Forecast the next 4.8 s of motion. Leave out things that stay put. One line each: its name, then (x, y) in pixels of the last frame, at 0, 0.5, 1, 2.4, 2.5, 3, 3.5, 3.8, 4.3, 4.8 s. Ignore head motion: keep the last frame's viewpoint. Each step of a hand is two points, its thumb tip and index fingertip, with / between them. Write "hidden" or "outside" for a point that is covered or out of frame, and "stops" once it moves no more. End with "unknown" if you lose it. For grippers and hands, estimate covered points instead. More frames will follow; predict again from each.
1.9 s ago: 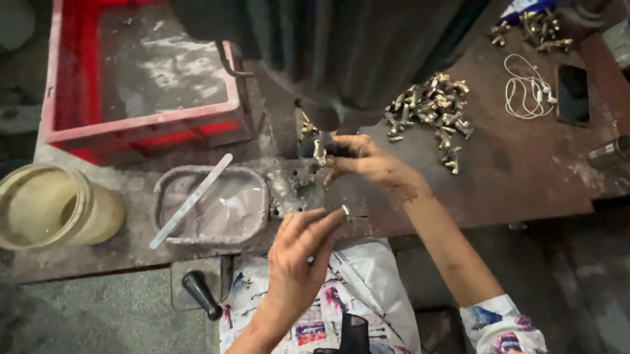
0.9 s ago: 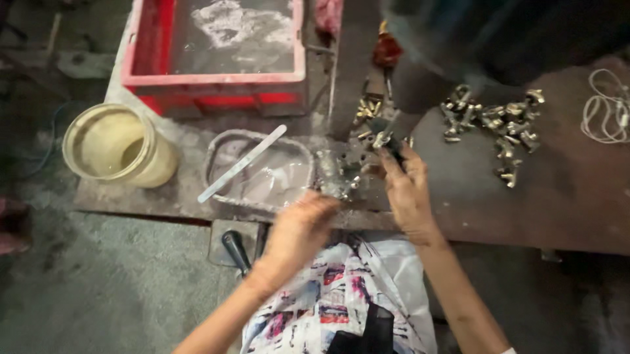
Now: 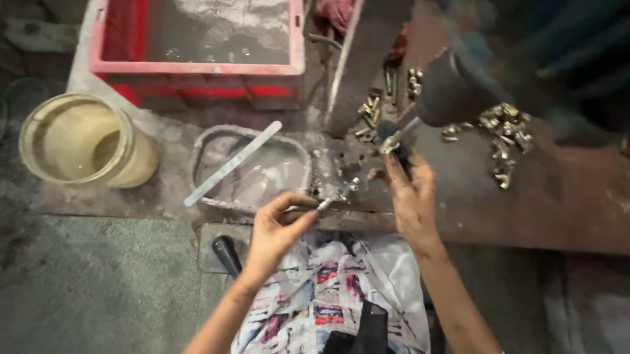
black holder block: (393, 139) (394, 141) (393, 149) (373, 184) (365, 234) (372, 183) (398, 155) (382, 164) (389, 148) (391, 132)
brass valve body: (389, 145) (390, 146) (387, 150) (371, 178) (359, 230) hidden hidden hidden hidden hidden
brass valve body: (351, 184) (351, 184) (351, 184) (351, 184) (351, 184) (357, 186) (389, 147) (365, 152) (373, 150) (380, 132)
small brass pin: (324, 205) (349, 196) (355, 192) hidden hidden hidden hidden hidden hidden hidden
small brass pin: hidden hidden hidden hidden hidden hidden hidden hidden (401, 228) (417, 193)
left hand: (313, 218)/(314, 205) (344, 210)/(339, 205) (344, 204)/(343, 193) (359, 195)/(360, 178) (355, 240)/(361, 227) (359, 206)/(359, 183) (374, 166)/(362, 140) (431, 148)/(412, 131) (388, 244)/(391, 231) (353, 193)/(360, 174)
right hand: (388, 158)/(382, 148) (388, 158)/(382, 147) (388, 160)/(379, 150) (373, 206)/(376, 183) (372, 246)/(365, 223) (374, 197)/(382, 177) (390, 166)/(386, 154) (378, 165)/(376, 158) (386, 159)/(375, 149) (394, 151)/(383, 134)

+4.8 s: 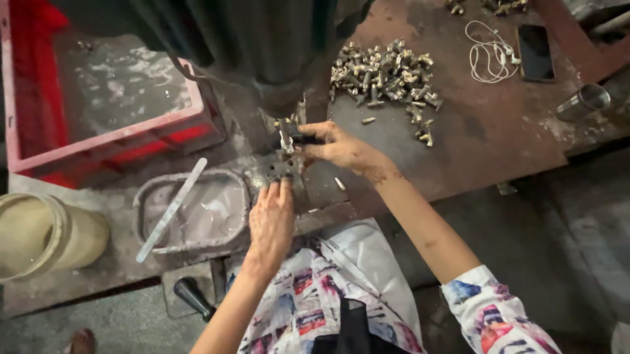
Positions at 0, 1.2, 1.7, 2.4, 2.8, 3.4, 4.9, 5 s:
black holder block: (294, 139) (288, 152) (290, 152) (291, 155) (290, 153) (304, 161) (304, 156) (296, 164)
brass valve body: (286, 142) (280, 158) (282, 158) (282, 160) (282, 157) (291, 162) hidden hidden
brass valve body: hidden (286, 195) (286, 195) (286, 195) (286, 195) hidden (301, 150) (289, 161)
small brass pin: (340, 183) (213, 234) (261, 215) hidden hidden hidden hidden hidden
left hand: (288, 205)/(288, 185) (219, 238)/(222, 229) (270, 227)/(263, 217) (265, 201)/(260, 182) (263, 229)/(256, 212) (253, 193)/(238, 170) (281, 171)/(276, 153) (278, 184)/(273, 169)
right hand: (303, 154)/(290, 143) (289, 168)/(280, 159) (293, 168)/(285, 162) (291, 171)/(282, 167) (291, 168)/(284, 163) (307, 175)/(301, 164) (299, 173)/(293, 170) (295, 175)/(295, 171)

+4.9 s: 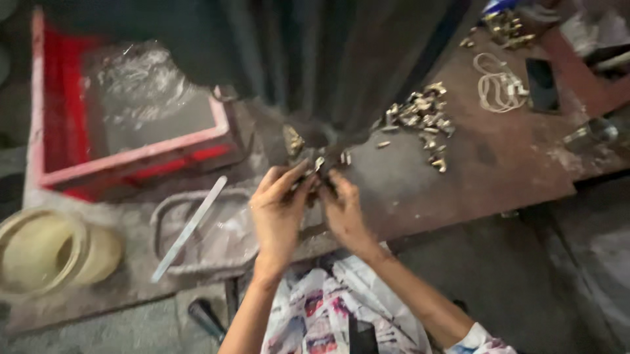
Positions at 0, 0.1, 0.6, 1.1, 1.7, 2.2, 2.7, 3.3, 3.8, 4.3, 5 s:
black holder block: (323, 170) (314, 178) (304, 175) (309, 169) (307, 158) (300, 163) (306, 170) (302, 168) (309, 164) stops
brass valve body: (319, 164) (306, 174) (287, 180) (293, 170) (294, 159) (288, 159) (306, 170) (311, 170) (309, 164) (306, 167) (305, 171)
brass valve body: hidden hidden hidden (368, 147) (298, 208) (291, 216) stops
small brass pin: hidden hidden hidden hidden hidden hidden hidden (237, 250) (277, 233) hidden hidden
left hand: (303, 185)/(299, 167) (298, 198)/(294, 182) (379, 144)/(385, 135) (367, 172)/(364, 156) (302, 233)/(310, 206) (353, 177)/(353, 164) (275, 268)/(277, 255) (233, 253)/(236, 243) (277, 251)/(272, 242) (279, 231)/(273, 213) (278, 226)/(266, 207)
right hand: (317, 187)/(311, 184) (313, 189)/(311, 184) (304, 192)/(306, 173) (305, 181)/(311, 164) (315, 168)/(312, 151) (296, 181)/(308, 161) (307, 185)/(300, 177) (303, 185)/(296, 175) (307, 180)/(300, 173) (308, 184)/(300, 178) (310, 186)/(302, 183)

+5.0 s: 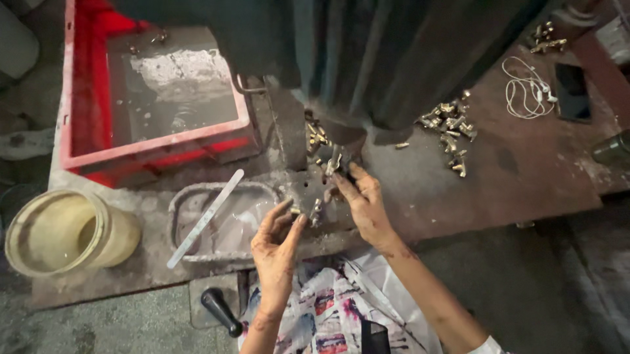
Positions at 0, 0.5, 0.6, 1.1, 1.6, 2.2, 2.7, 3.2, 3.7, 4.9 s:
black holder block: (337, 161) (348, 203) (343, 179) (328, 207) (343, 176) (337, 168) (339, 162) (335, 171) (329, 167) (335, 157)
brass valve body: (332, 166) (343, 204) (339, 181) (160, 83) hidden hidden hidden hidden hidden hidden
brass valve body: (316, 208) (316, 208) (316, 208) (324, 192) (334, 173) (330, 166) (331, 168) (323, 168) (314, 169) (325, 162)
brass valve body: (459, 168) (459, 168) (459, 168) (459, 168) (459, 168) (459, 168) (459, 168) (459, 168) (437, 173) (314, 207)
left hand: (304, 218)/(293, 198) (321, 197)/(331, 172) (311, 203)/(315, 182) (237, 201)/(221, 177) (337, 185)/(335, 163) (310, 181)/(309, 160) (309, 170)/(309, 169) (358, 226)/(362, 210) (425, 195)/(437, 186) (312, 231)/(319, 207)
right hand: (337, 181)/(329, 177) (346, 200)/(341, 187) (348, 201)/(343, 189) (347, 225)/(333, 213) (339, 185)/(333, 174) (338, 181)/(333, 173) (342, 179)/(330, 173) (327, 182)/(336, 171) (328, 186)/(332, 168) (344, 170)/(334, 153)

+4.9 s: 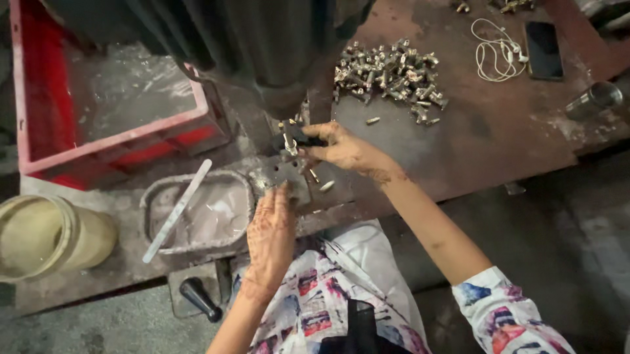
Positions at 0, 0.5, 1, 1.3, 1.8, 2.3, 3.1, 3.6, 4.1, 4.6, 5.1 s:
black holder block: (298, 137) (297, 137) (300, 145) (293, 146) (297, 143) (299, 146) (298, 143) (303, 147) (308, 206) (303, 185) (309, 158)
brass valve body: (289, 144) (289, 145) (297, 150) (290, 151) (294, 148) (294, 148) (294, 148) (302, 151) hidden hidden hidden
brass valve body: (282, 189) (290, 191) (290, 191) (290, 191) (290, 191) (290, 191) (290, 191) (290, 191) (290, 191) (289, 189) (301, 159)
small brass pin: (327, 186) (292, 200) (254, 215) (230, 225) (270, 210) hidden hidden hidden hidden hidden hidden
left hand: (284, 213)/(287, 188) (348, 206)/(354, 195) (220, 227)/(226, 217) (235, 231)/(237, 223) (273, 225)/(271, 219) (268, 207)/(265, 189) (271, 225)/(261, 209) (247, 181)/(219, 161) (282, 216)/(287, 204) (267, 204)/(260, 181) (277, 186)/(274, 165)
right hand: (308, 149)/(297, 133) (303, 156)/(303, 140) (298, 161)/(294, 152) (296, 161)/(289, 150) (298, 159)/(291, 149) (299, 156)/(294, 151) (301, 159)/(294, 153) (311, 167)/(304, 158) (316, 226)/(312, 202) (309, 194)/(316, 176) (306, 168)/(303, 169)

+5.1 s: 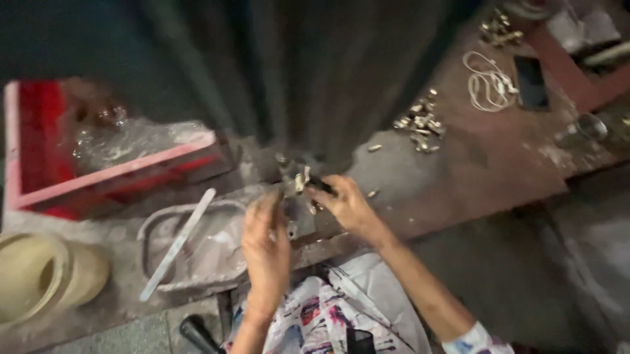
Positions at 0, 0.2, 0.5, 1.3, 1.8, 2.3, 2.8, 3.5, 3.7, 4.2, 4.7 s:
black holder block: (311, 181) (306, 177) (297, 171) (296, 165) (294, 162) (300, 167) (298, 169) stops
brass valve body: (301, 181) (294, 180) (282, 178) (287, 169) (288, 165) (301, 168) (302, 171) (299, 168) (299, 168) (300, 171) (299, 174)
small brass pin: hidden hidden hidden (317, 201) (268, 224) (220, 247) (232, 251) (279, 239) hidden hidden hidden
left hand: (280, 214)/(278, 192) (344, 218)/(348, 197) (388, 126)/(395, 114) (303, 238)/(315, 213) (311, 202)/(308, 191) (222, 262)/(231, 245) (229, 252)/(230, 244) (280, 241)/(275, 237) (280, 235)/(273, 231) (276, 219)/(269, 208) (270, 255)/(259, 238)
right hand: (309, 192)/(304, 192) (305, 191)/(305, 181) (299, 194)/(299, 179) (305, 182)/(293, 161) (306, 172)/(298, 151) (301, 183)/(295, 178) (295, 182)/(287, 175) (298, 179)/(291, 174) (300, 181)/(292, 176) stops

